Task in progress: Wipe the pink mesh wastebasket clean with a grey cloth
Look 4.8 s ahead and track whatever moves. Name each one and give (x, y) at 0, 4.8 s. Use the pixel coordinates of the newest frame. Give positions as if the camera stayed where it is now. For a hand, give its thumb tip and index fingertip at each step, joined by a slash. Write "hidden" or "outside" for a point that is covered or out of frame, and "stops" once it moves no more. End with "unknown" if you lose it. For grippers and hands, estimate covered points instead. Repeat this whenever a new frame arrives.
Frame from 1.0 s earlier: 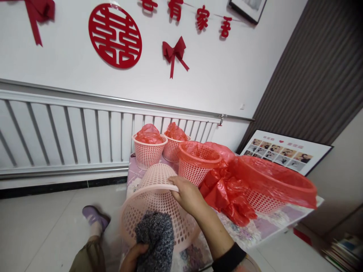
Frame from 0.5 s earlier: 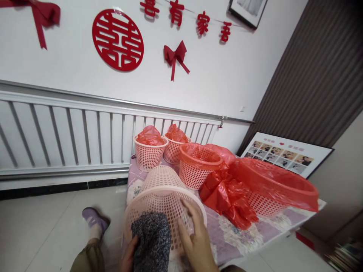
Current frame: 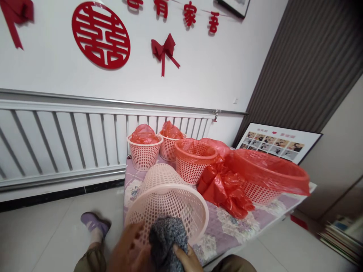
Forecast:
grey cloth: (168, 243) (171, 197)
left hand: (141, 238)/(138, 218) (136, 202)/(149, 184)
right hand: (175, 242)/(168, 237) (157, 189)/(156, 181)

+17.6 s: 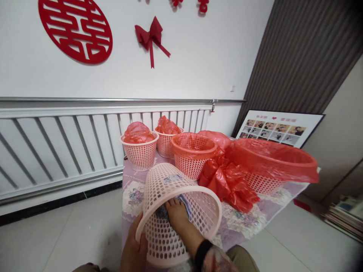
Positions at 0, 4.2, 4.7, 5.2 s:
grey cloth: (175, 206) (167, 230) hidden hidden
right hand: (170, 209)/(165, 202) (170, 236)/(161, 229) unknown

